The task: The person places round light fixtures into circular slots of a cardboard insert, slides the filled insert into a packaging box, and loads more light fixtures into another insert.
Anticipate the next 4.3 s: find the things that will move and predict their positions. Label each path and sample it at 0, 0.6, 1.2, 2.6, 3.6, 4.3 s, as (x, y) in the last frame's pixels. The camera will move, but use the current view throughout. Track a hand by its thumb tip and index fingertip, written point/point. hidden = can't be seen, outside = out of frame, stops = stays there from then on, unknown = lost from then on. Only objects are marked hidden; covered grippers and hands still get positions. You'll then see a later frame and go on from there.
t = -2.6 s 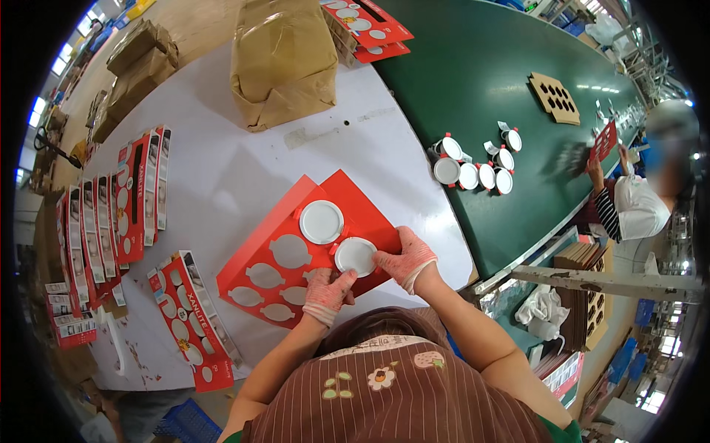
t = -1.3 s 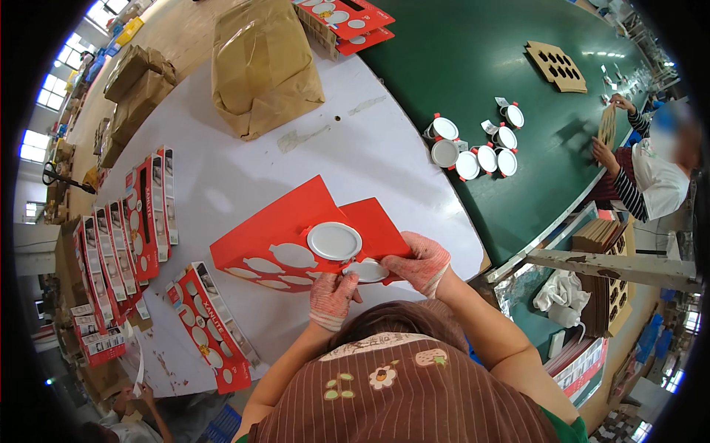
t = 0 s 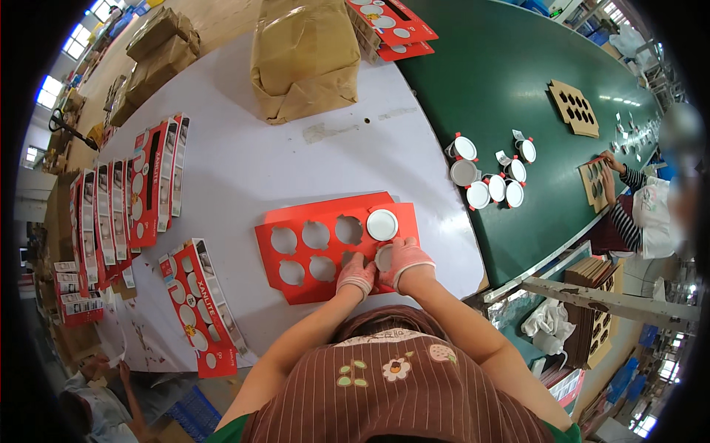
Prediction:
round white light fixture: (386, 258) (374, 279) (398, 313) hidden hidden (375, 304)
left hand: (372, 262)/(363, 262) (377, 285)/(371, 260) (396, 333)/(393, 307) (378, 310)/(362, 282) (372, 306)/(365, 287) (382, 341)/(372, 277)
right hand: (384, 274)/(401, 248) (398, 278)/(398, 251) (406, 294)/(407, 291) (393, 285)/(388, 284) (378, 296)/(371, 287) (387, 294)/(383, 277)

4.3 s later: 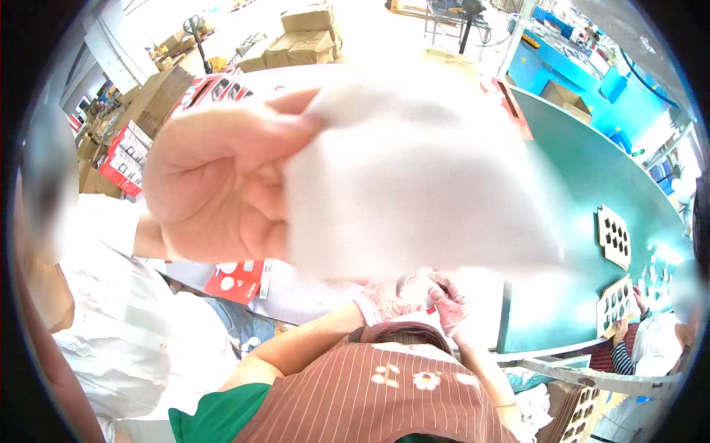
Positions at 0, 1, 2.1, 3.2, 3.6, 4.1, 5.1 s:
red cardboard insert with round slots: (395, 244) (395, 244) (400, 251) (398, 256) (407, 248) (421, 252) (428, 252)
round white light fixture: (422, 290) (427, 297) (438, 284) (432, 287) (430, 277) (439, 272) (444, 276)
left hand: (423, 309)/(432, 265) (428, 301)/(420, 288) (421, 289)/(423, 279) (429, 288)/(418, 286) (422, 273)/(412, 277) (427, 285)/(449, 265) (424, 297)/(439, 274)
right hand: (430, 291)/(432, 278) (423, 311)/(443, 285) (433, 292)/(452, 275) (442, 285)/(460, 283) (451, 278)/(455, 279) (450, 276)/(452, 275) (458, 282)/(459, 280)

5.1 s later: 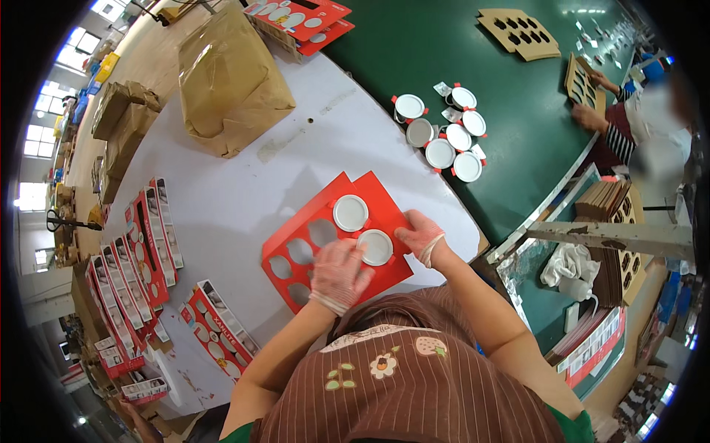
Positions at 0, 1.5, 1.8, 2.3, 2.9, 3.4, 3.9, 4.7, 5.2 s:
red cardboard insert with round slots: (335, 244) (336, 258) (336, 258) (295, 268) (327, 263) (321, 261) (318, 262) (333, 281) (332, 283)
round white light fixture: (374, 247) (354, 229) stops
round white light fixture: (474, 123) (480, 117) (470, 142) (364, 229) (350, 243) (323, 241) (326, 244) (355, 267) (355, 278)
left hand: (373, 280)/(367, 249) (312, 264)/(296, 239) (309, 263)/(286, 243) (351, 269)/(326, 221) (314, 268)/(319, 265) (330, 262)/(328, 260) (336, 265)/(331, 262) (359, 293)/(361, 282) (358, 300)/(367, 293)
right hand: (396, 232)/(398, 225) (468, 126)/(489, 124) (456, 159)/(483, 130) (381, 250)/(382, 196) (357, 258)/(358, 216) (339, 246)/(331, 218) (336, 241)/(341, 218) (373, 251)/(371, 244) (369, 264)/(370, 262)

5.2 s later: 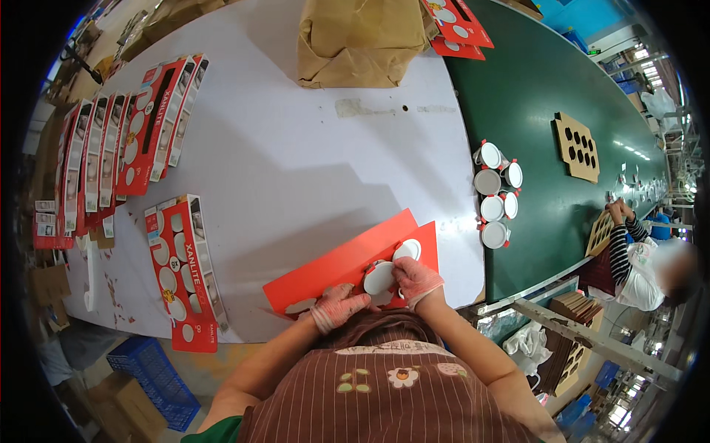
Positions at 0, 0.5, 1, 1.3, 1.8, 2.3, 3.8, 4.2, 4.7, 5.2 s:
round white light fixture: (379, 278) (364, 260) (363, 267) (363, 269) (364, 270) (382, 281) (400, 318) (385, 305) (369, 292) (365, 289)
left hand: (367, 299)/(373, 295) (347, 273)/(336, 265) (354, 250)/(346, 245) (353, 260)/(354, 259) (345, 253)/(344, 248) (368, 293)/(374, 267) (375, 319)/(380, 298) (340, 251)/(351, 248) (379, 287)/(366, 269) (370, 297)/(362, 268)
right hand: (395, 271)/(394, 269) (377, 257)/(379, 253) (376, 268)/(379, 265) (376, 272)/(377, 270) (378, 280)/(381, 278) (397, 292)/(400, 287) (401, 305)/(401, 294) (354, 287)/(357, 258) (382, 295)/(379, 271) (377, 294)/(380, 262)

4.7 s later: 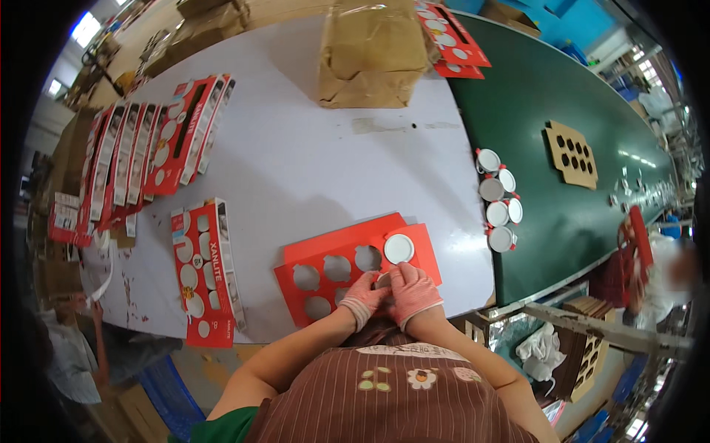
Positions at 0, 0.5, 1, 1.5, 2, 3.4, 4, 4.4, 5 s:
red cardboard insert with round slots: (355, 271) (355, 271) (354, 273) (351, 270) (350, 272) (347, 248) stops
round white light fixture: (384, 281) (380, 273) (371, 255) (365, 256) (369, 262) (358, 232) stops
round white light fixture: (500, 239) (500, 239) (500, 239) (500, 239) (500, 239) (504, 239) (410, 265) (392, 296) (378, 283)
left hand: (393, 287)/(381, 272) (385, 293)/(377, 267) (363, 271)/(359, 267) (372, 279)/(365, 270) (369, 282)/(364, 273) (322, 252)/(307, 230) (409, 272)/(414, 251) (388, 303)/(409, 292) (369, 289)/(392, 278)
right hand: (396, 291)/(393, 268) (392, 291)/(394, 258) (382, 274)/(389, 243) (377, 272)/(387, 242) (393, 263)/(397, 257) (493, 251)/(511, 235) (457, 271)/(477, 239) (426, 269)/(423, 266) (415, 293)/(418, 282)

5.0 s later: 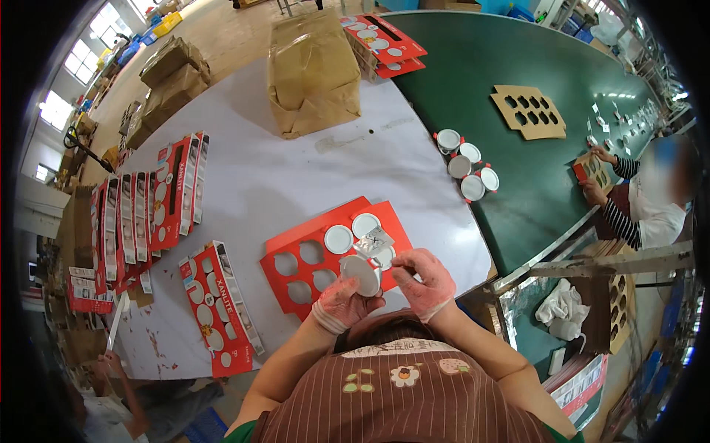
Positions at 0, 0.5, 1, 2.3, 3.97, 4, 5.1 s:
red cardboard insert with round slots: (331, 257) (331, 257) (331, 261) (338, 263) (360, 242) (359, 242) (359, 219)
round white light fixture: (361, 276) (374, 266) (365, 270) (363, 270) (380, 220) stops
round white light fixture: (489, 178) (489, 178) (489, 178) (489, 178) (489, 178) (489, 178) (436, 245)
left hand: (350, 282)/(373, 269) (388, 282)/(375, 266) (347, 291)/(336, 277) (358, 288)/(354, 276) (321, 252)/(308, 255) (320, 252)/(308, 256) (432, 274)/(416, 207)
right hand: (394, 276)/(393, 265) (377, 277)/(392, 261) (375, 284)/(388, 263) (386, 265)/(390, 261) (445, 224)/(446, 220) (460, 213)/(462, 207) (440, 273)/(448, 203)

